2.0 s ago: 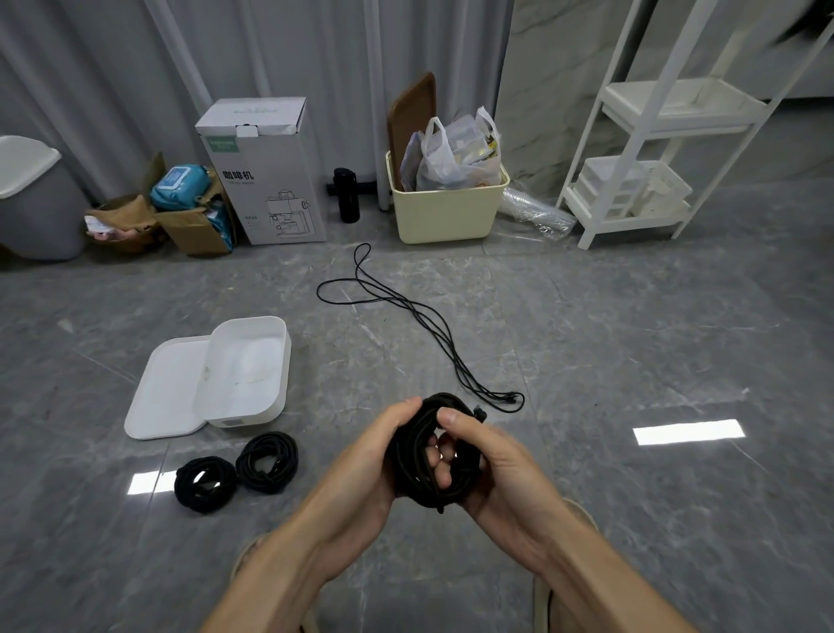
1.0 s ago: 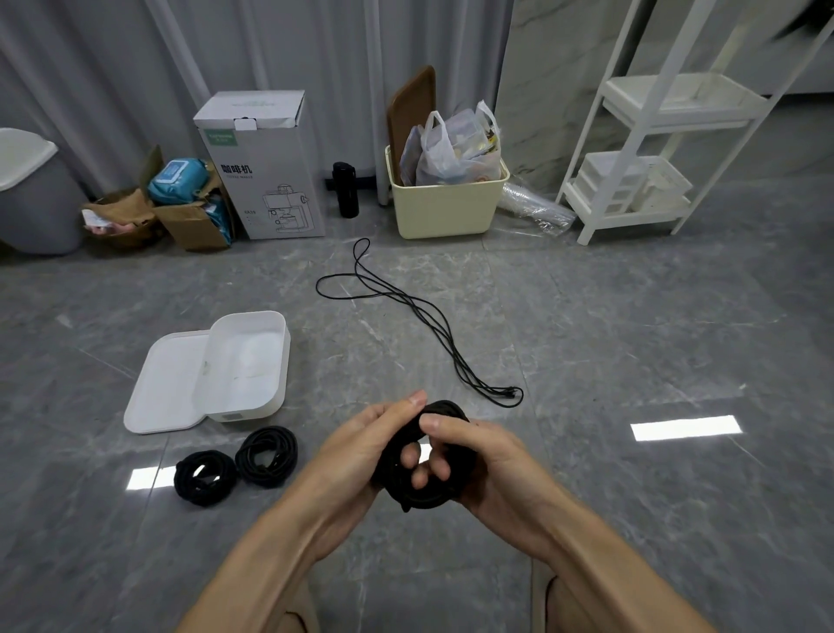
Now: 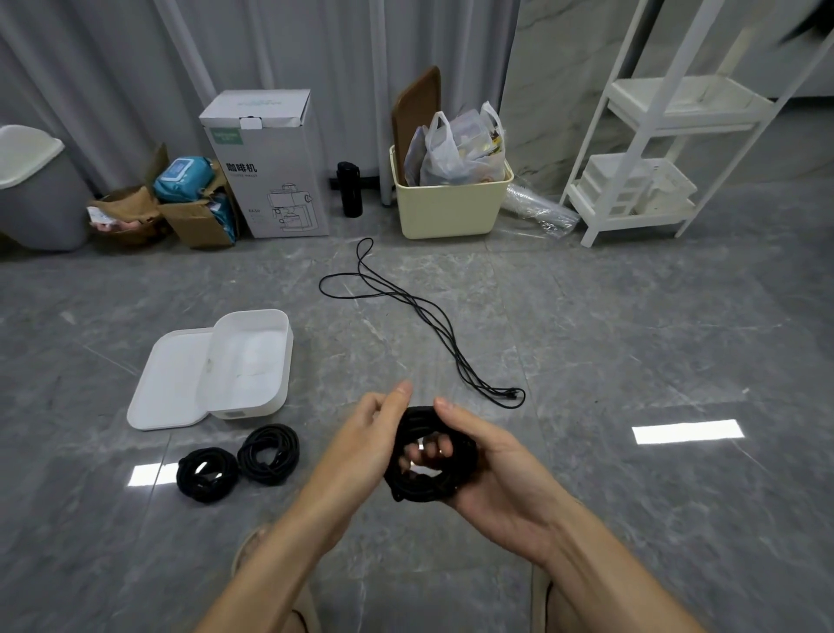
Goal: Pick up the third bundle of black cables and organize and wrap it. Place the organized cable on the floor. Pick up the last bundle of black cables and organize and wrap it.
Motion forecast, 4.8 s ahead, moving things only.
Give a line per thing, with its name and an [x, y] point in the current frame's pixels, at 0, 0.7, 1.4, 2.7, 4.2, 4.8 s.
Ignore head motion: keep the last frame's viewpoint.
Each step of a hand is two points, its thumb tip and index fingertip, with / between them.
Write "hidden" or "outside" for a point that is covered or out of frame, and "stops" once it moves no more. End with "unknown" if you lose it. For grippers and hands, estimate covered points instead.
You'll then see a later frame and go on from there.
coiled black cable: [429, 454] [447, 440] [303, 418] [196, 523] [221, 494] [221, 494]
left hand: [415, 381]/[418, 414] [474, 467]/[452, 372] [334, 430]/[301, 372] [219, 517]/[182, 498] [441, 393]/[427, 355] [439, 392]/[426, 352]
right hand: [425, 407]/[414, 431] [465, 373]/[409, 422] [348, 410]/[365, 361] [240, 499]/[251, 462] [482, 399]/[485, 372] [474, 417]/[475, 404]

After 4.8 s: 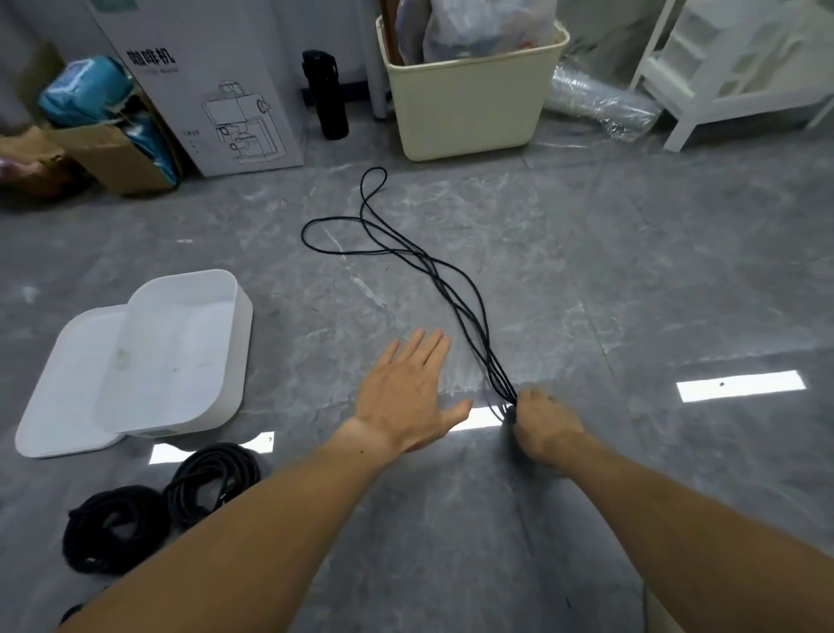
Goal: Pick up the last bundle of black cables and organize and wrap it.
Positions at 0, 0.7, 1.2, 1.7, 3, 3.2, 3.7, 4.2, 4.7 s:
long black USB cable: [434, 274] [493, 169] outside hidden hidden hidden hidden hidden hidden
left hand: [473, 391]/[447, 322] [580, 70]/outside unknown
right hand: [527, 417]/[527, 395] outside/[620, 9] unknown

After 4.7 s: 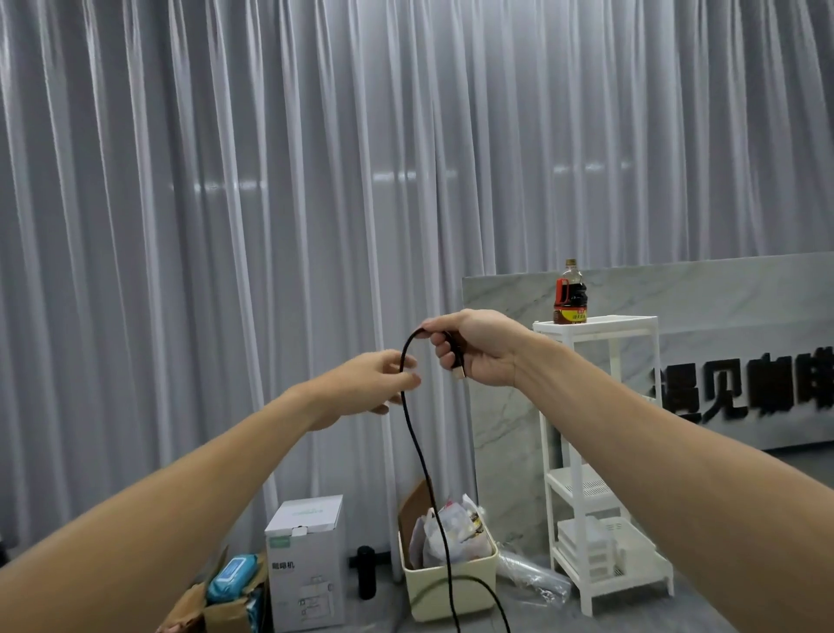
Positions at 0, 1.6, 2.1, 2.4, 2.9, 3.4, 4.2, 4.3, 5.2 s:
long black USB cable: [417, 441] [440, 442] [451, 409] [450, 402] [453, 401] [452, 429] [443, 461] [444, 466] [444, 438]
left hand: [422, 372]/[422, 368] [457, 393]/[467, 416] [466, 415]/[464, 430] [459, 407]/[464, 409] [449, 395]/[426, 356] [448, 391]/[455, 389] [445, 412]/[443, 406] [444, 408]/[438, 399] [414, 417]/[466, 436]
right hand: [422, 330]/[418, 337] [414, 339]/[386, 288] [452, 358]/[422, 322] [437, 396]/[395, 405] [434, 335]/[375, 424] [406, 401]/[351, 424] [373, 430]/[325, 452] [375, 442]/[322, 436] [423, 350]/[413, 298]

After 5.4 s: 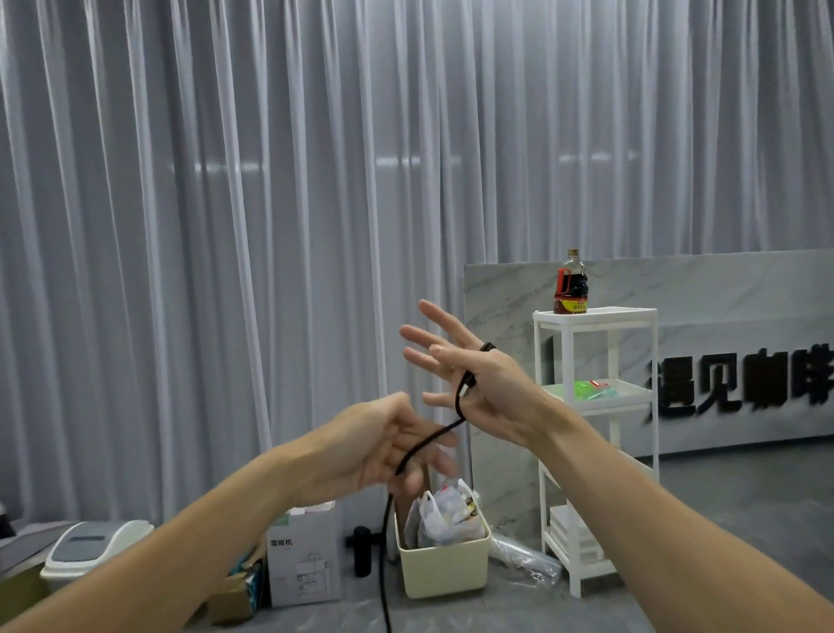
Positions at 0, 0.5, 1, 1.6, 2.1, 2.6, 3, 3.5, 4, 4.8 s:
long black USB cable: [452, 422] [458, 447] [457, 482] [438, 467] [443, 439] [468, 429] [478, 443] [479, 487] [459, 527] outside
left hand: [420, 421]/[457, 454] [446, 424]/[445, 423] [456, 424]/[450, 421] [442, 400]/[451, 405] unknown
right hand: [425, 352]/[411, 307] [417, 370]/[371, 469] [413, 504]/[339, 514] [370, 427]/[312, 438] [399, 382]/[353, 349] [456, 360]/[437, 321] [442, 390]/[412, 354] [411, 446]/[408, 518] [405, 546]/[340, 576] [402, 598]/[366, 552]

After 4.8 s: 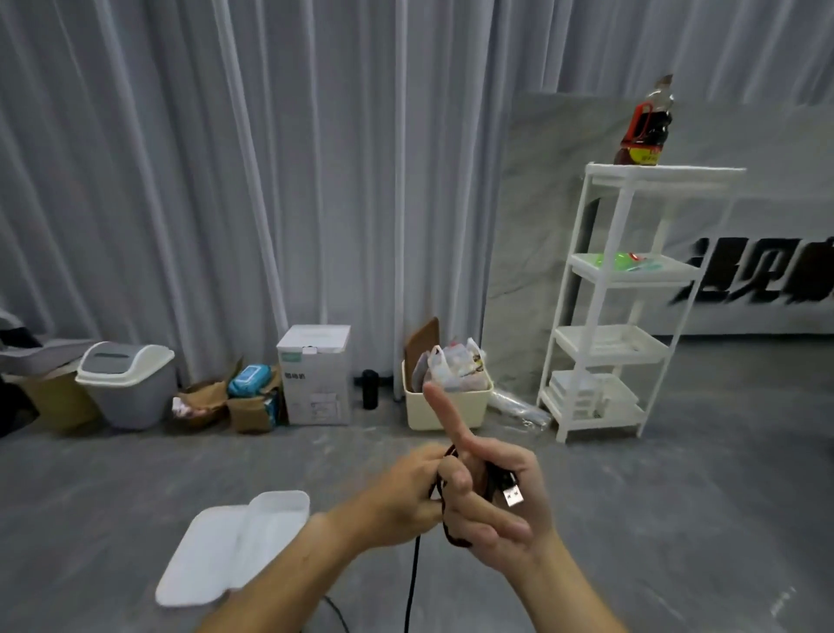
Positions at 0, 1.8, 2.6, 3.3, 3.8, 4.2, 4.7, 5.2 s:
long black USB cable: [472, 493] [459, 588] [487, 564] outside [446, 599] [466, 573] [457, 583] [433, 621]
left hand: [454, 499]/[478, 477] [430, 593]/[438, 580] [445, 601]/[448, 609] [425, 599]/[426, 600] [442, 578]/[451, 548] [409, 559]/[446, 601] [432, 611]/[442, 619] [419, 617]/[424, 613]
right hand: [440, 441]/[397, 390] [438, 530]/[422, 509] [504, 513]/[514, 493] outside [420, 543]/[390, 531] [483, 513]/[442, 514] [458, 521]/[430, 549] [387, 621]/outside

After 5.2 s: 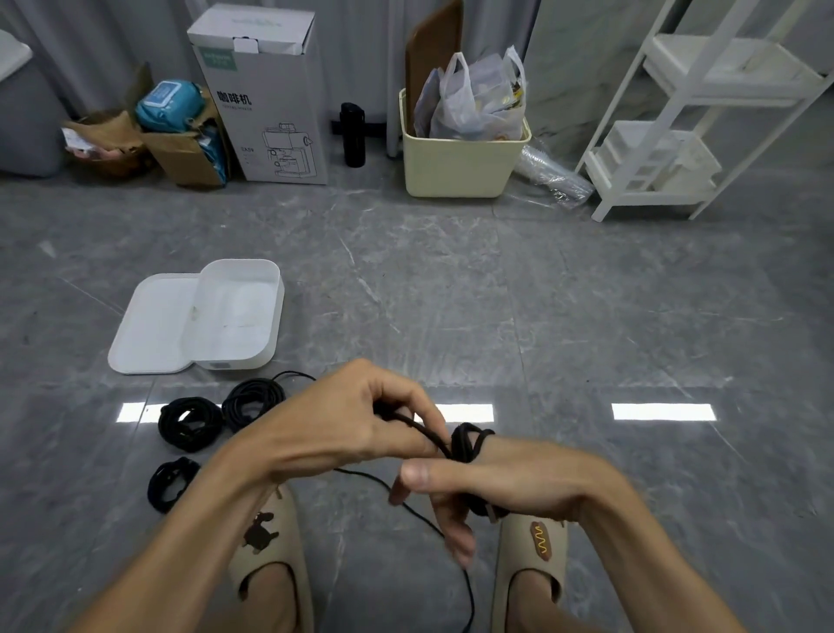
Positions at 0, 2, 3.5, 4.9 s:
long black USB cable: [468, 457] [518, 376] [493, 430] [492, 386]
left hand: [440, 447]/[454, 448] [429, 345]/[477, 419] [459, 348]/[508, 386] [453, 356]/[438, 343]
right hand: [383, 465]/[411, 529] [598, 279]/[478, 282] [487, 313]/[375, 328] [464, 342]/[465, 283]

